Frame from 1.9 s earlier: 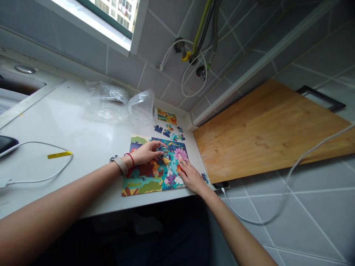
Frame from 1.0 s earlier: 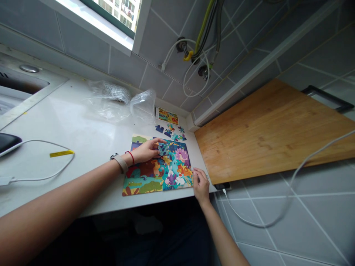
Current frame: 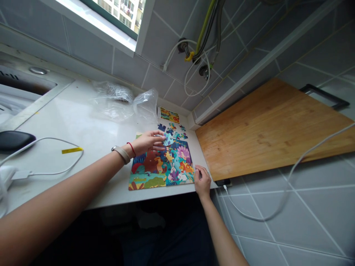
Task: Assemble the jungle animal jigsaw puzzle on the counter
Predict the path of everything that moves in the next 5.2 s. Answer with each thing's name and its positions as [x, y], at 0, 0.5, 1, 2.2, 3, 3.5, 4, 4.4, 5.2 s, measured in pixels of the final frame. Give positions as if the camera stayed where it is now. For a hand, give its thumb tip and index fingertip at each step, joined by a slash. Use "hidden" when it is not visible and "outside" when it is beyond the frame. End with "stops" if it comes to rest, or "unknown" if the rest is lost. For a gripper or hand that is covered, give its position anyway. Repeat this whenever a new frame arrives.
teal leaf corner puzzle piece: [168, 139] [160, 151] [132, 177] [140, 181] stops
yellow plant puzzle piece: [172, 126] [172, 126] [172, 126] [172, 126] [172, 126] [172, 126] [173, 125] [176, 124] [187, 164]
left hand: [167, 139]/[163, 136] [162, 154]/[160, 154] [132, 171]/[135, 171] [129, 195]/[141, 184] [131, 192]/[140, 167] [165, 149]/[168, 137] [176, 127]/[175, 123] [179, 126]/[178, 124] [192, 164]/[181, 163]

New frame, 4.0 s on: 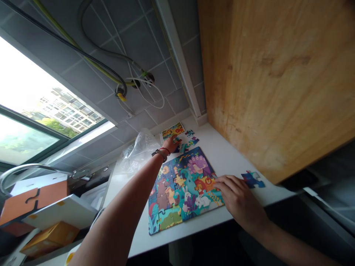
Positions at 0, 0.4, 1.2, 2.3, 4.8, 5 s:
yellow plant puzzle piece: [177, 140] [176, 139] [190, 186] [175, 213] [178, 213] [178, 213]
left hand: [180, 140]/[178, 136] [179, 139]/[178, 137] [189, 188]/[184, 189] [173, 211]/[174, 210] unknown

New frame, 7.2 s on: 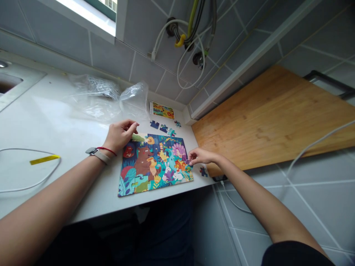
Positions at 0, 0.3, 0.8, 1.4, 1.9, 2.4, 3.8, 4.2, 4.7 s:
blue and maroon puzzle piece: [204, 171] [204, 171] [204, 171] [203, 171] [205, 171] [177, 154] [170, 143] hidden hidden
right hand: [189, 168]/[190, 162] [187, 169]/[188, 161] [185, 168]/[190, 160] [206, 176]/[203, 167] [207, 176]/[203, 170] [175, 160]/[174, 154] [169, 141]/[172, 144] [175, 125]/[180, 125] [177, 123]/[181, 122]

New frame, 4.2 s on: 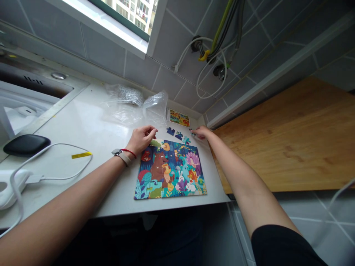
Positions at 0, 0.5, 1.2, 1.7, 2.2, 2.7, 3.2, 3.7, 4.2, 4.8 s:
blue leaf-patterned puzzle piece: [192, 132] [195, 130] [180, 148] [181, 152] [176, 146] [180, 145] [179, 146] [179, 146] [178, 144] [178, 152]
left hand: [157, 130]/[157, 134] [157, 130]/[156, 134] [165, 144]/[165, 140] [171, 157]/[171, 153] [172, 147]/[169, 140] [175, 150]/[166, 148] [174, 154]/[166, 151] [175, 151]/[168, 154] [176, 147]/[168, 152] [163, 128]/[163, 134]
right hand: [189, 133]/[194, 133] [192, 131]/[195, 130] [177, 147]/[174, 147] [178, 148]/[177, 149] [176, 152]/[174, 151] [182, 146]/[178, 147] [183, 145]/[180, 148] [182, 146]/[178, 149] [176, 154]/[180, 142] [176, 156]/[176, 145]

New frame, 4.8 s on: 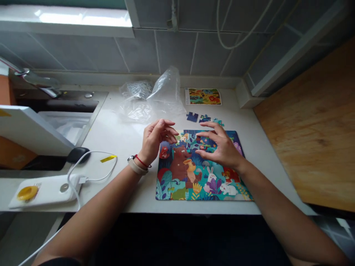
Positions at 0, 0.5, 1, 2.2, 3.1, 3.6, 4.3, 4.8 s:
blue leaf-patterned puzzle piece: [199, 146] [177, 190] [172, 191] stops
dark blue corner puzzle piece: [192, 117] [192, 117] [192, 117] [192, 117] [179, 122] [173, 125] [162, 134] [159, 135]
left hand: [166, 120]/[174, 126] [161, 115]/[169, 124] [162, 115]/[169, 125] [136, 109]/[161, 124] [150, 112]/[162, 120] [168, 123]/[171, 121] [164, 128]/[167, 129] [164, 130]/[166, 129]
right hand: [197, 150]/[196, 137] [185, 200]/[178, 182] [178, 210]/[164, 188] [199, 147]/[198, 133] [177, 123]/[181, 113] [182, 118]/[188, 118] [199, 126]/[199, 117] [169, 144]/[164, 139]

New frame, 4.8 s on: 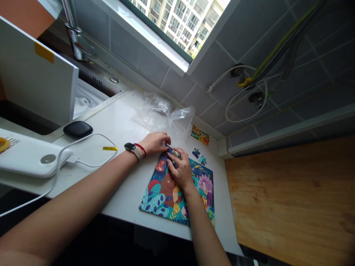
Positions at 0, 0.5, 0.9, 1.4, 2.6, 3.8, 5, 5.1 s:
navy and green edge puzzle piece: [196, 153] [196, 153] [196, 153] [197, 153] [177, 155] [174, 156] stops
turquoise puzzle piece: [202, 160] [202, 160] [202, 160] [202, 160] [202, 160] [202, 160] [209, 163] [212, 172]
left hand: [168, 147]/[169, 146] [172, 140]/[166, 146] [172, 140]/[167, 146] [172, 140]/[168, 145] [173, 138]/[170, 143] [174, 143]/[172, 145] stops
right hand: [168, 160]/[166, 154] [168, 162]/[164, 155] [169, 161]/[166, 153] [194, 157]/[198, 153] [178, 154]/[178, 150] [175, 154]/[175, 152] [208, 162]/[212, 160] [213, 170]/[214, 167]

